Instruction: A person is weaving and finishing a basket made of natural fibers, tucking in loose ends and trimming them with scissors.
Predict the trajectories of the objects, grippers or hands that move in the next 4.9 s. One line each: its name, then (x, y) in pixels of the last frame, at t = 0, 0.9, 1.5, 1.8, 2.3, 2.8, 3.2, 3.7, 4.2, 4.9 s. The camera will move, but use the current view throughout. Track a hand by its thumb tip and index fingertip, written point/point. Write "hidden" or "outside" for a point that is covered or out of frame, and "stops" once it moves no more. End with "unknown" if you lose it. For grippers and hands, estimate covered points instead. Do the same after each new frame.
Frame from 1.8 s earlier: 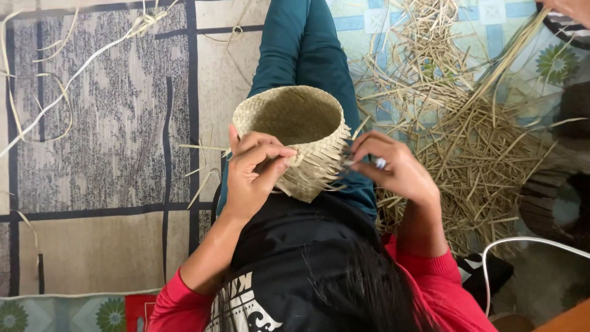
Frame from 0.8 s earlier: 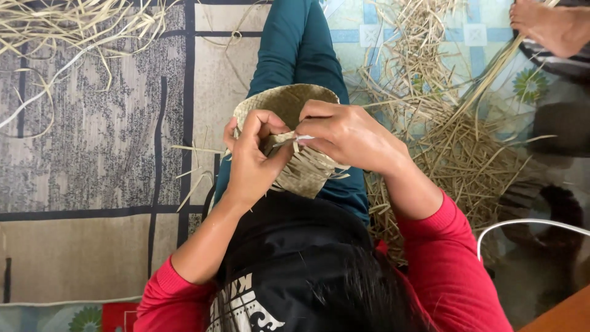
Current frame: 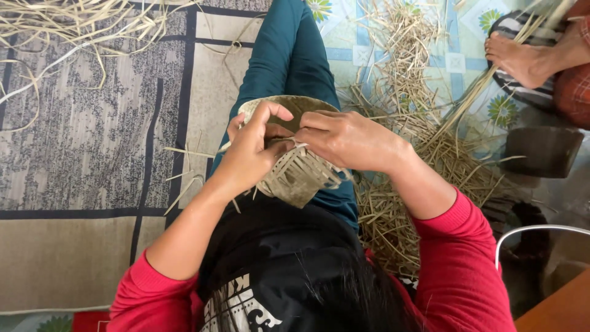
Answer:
woven straw basket: (293, 152) (245, 215) (222, 205) (182, 169) (225, 119) (199, 137) (199, 128) (203, 126) (202, 131) (194, 122)
white-handled weaving tool: (293, 140) (263, 162) (224, 138) (187, 84) (283, 95) (243, 168) (238, 156) (240, 168) (247, 185) (296, 159)
left hand: (290, 144)/(288, 120) (239, 159)/(231, 117) (203, 155)/(187, 93) (162, 106)/(126, 35) (206, 99)/(189, 63) (199, 173)/(198, 122) (223, 144)/(204, 129) (230, 142)/(207, 112) (227, 134)/(210, 126) (168, 120)/(195, 132)
right hand: (310, 139)/(301, 138) (257, 173)/(240, 179) (232, 145)/(213, 148) (211, 95)/(183, 93) (252, 112)/(257, 97) (223, 149)/(212, 143) (218, 132)/(212, 130) (225, 146)/(228, 134) (235, 166)/(232, 145) (284, 145)/(279, 138)

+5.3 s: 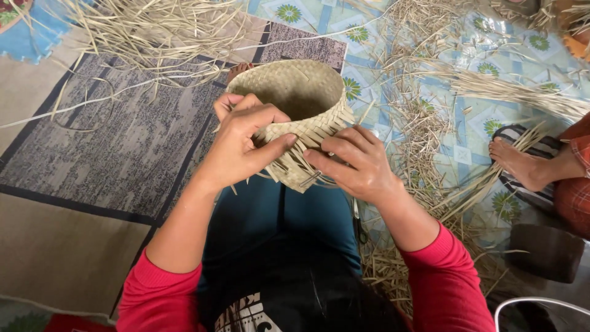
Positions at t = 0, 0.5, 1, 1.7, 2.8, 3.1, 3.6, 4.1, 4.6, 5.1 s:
woven straw basket: (291, 122) (289, 123) (286, 121) (284, 123) (285, 117) stops
white-handled weaving tool: (318, 174) (311, 170) (326, 159) (335, 150) (332, 153) (312, 176) (295, 187) (285, 182) (385, 158) (375, 158)
left hand: (293, 134)/(287, 131) (286, 124)/(290, 133) (294, 139)/(291, 128) (286, 123)/(286, 146) (288, 135)/(290, 135) (287, 125)/(295, 127) (283, 126)/(293, 132) (290, 135)/(289, 127) (281, 132)/(291, 119) (284, 135)/(292, 124)
right hand: (316, 161)/(305, 154) (317, 160)/(306, 148) (315, 153)/(309, 148) (315, 150)/(318, 150) (275, 162)/(268, 161) (281, 173)/(304, 145) (278, 149)/(279, 155) (284, 148)/(276, 155) (318, 154)/(322, 140) (317, 143)/(296, 136)

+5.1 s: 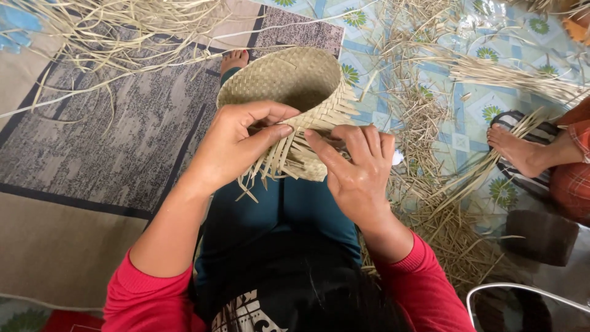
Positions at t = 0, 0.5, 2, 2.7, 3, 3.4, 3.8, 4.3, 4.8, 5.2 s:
woven straw basket: (286, 111) (301, 108) (321, 110) (323, 111) (320, 112) (318, 105) (326, 102) (323, 98) (312, 93) (311, 94)
white-handled weaving tool: (387, 156) (383, 151) (350, 133) (354, 143) (353, 148) (353, 153) (389, 162) (373, 155) (360, 144) (360, 152)
left hand: (289, 129)/(298, 116) (293, 138)/(295, 120) (288, 133)/(301, 118) (302, 139)/(306, 130) (304, 144)/(309, 134) (312, 144)/(310, 141) (322, 154)/(316, 147) (330, 160)/(323, 152) (325, 144)/(320, 136) (305, 139)/(309, 136)
right hand: (326, 139)/(302, 130) (317, 142)/(313, 131) outside unknown

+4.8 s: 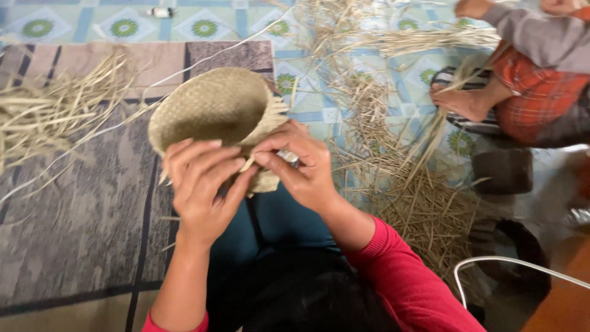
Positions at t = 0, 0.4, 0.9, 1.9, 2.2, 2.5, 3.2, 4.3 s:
woven straw basket: (218, 124) (220, 124) (208, 123) (204, 127) (201, 129) (201, 127) (200, 129) (213, 129)
white-handled weaving tool: (284, 158) (292, 161) (266, 159) (249, 159) (243, 160) (244, 159) (239, 156) hidden
left hand: (253, 167)/(241, 164) (231, 170)/(229, 169) (218, 172)/(208, 163) (207, 169)/(201, 159) (209, 168)/(202, 157) (210, 165)/(201, 157) (202, 157)/(198, 143) (215, 153)/(212, 138)
right hand: (256, 158)/(258, 154) (249, 168)/(254, 160) (242, 157)/(234, 154) (237, 156)/(224, 153) (234, 157)/(220, 154) (236, 157)/(221, 153) (239, 156)/(221, 152) (256, 158)/(228, 150)

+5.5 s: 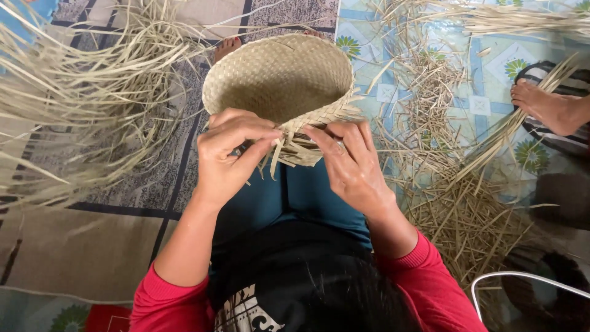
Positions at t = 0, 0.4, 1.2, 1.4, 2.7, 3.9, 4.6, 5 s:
woven straw basket: (280, 96) (277, 97) (274, 96) (275, 96) (263, 92) (260, 95) stops
white-handled weaving tool: hidden hidden hidden hidden hidden (310, 153) (325, 167) (322, 167)
left hand: (276, 133)/(280, 133) (277, 137)/(281, 138) (273, 138)/(278, 138) (273, 140)/(285, 136) (257, 133)/(257, 119) (264, 140)/(260, 139) (267, 146)/(264, 147) (269, 150)/(267, 152)
right hand: (326, 136)/(301, 123) (334, 141)/(305, 126) (327, 143)/(296, 128) (329, 142)/(299, 128) (316, 147)/(297, 130) (290, 146)/(283, 137) (289, 148)/(289, 141) (283, 150)/(287, 146)

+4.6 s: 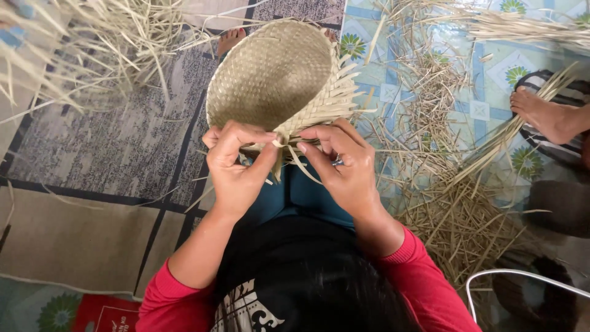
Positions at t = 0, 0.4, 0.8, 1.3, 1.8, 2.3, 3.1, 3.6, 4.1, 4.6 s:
woven straw basket: (278, 88) (276, 88) (274, 86) (270, 87) (274, 91) (278, 92) (272, 90) (275, 91) (260, 74) (277, 43)
white-handled weaving tool: (336, 160) (332, 160) (330, 162) (328, 166) (326, 169) (324, 171) (321, 175) (319, 171) (300, 172) (334, 194)
left hand: (279, 137)/(276, 138) (280, 142)/(278, 142) (282, 147)/(276, 142) (266, 140)/(273, 131) (286, 149)/(287, 142) (287, 155)/(293, 145) (284, 150)/(280, 146) (276, 151)/(279, 144) (270, 140)/(271, 133) (272, 99)/(273, 92)
right hand: (300, 140)/(301, 132) (294, 141)/(298, 138) (295, 136)/(294, 140) (304, 141)/(305, 139) (299, 142)/(297, 145) (311, 139)/(308, 141) (297, 141)/(297, 146) (291, 143)/(297, 140) (315, 171)/(312, 171) (343, 172)/(331, 160)

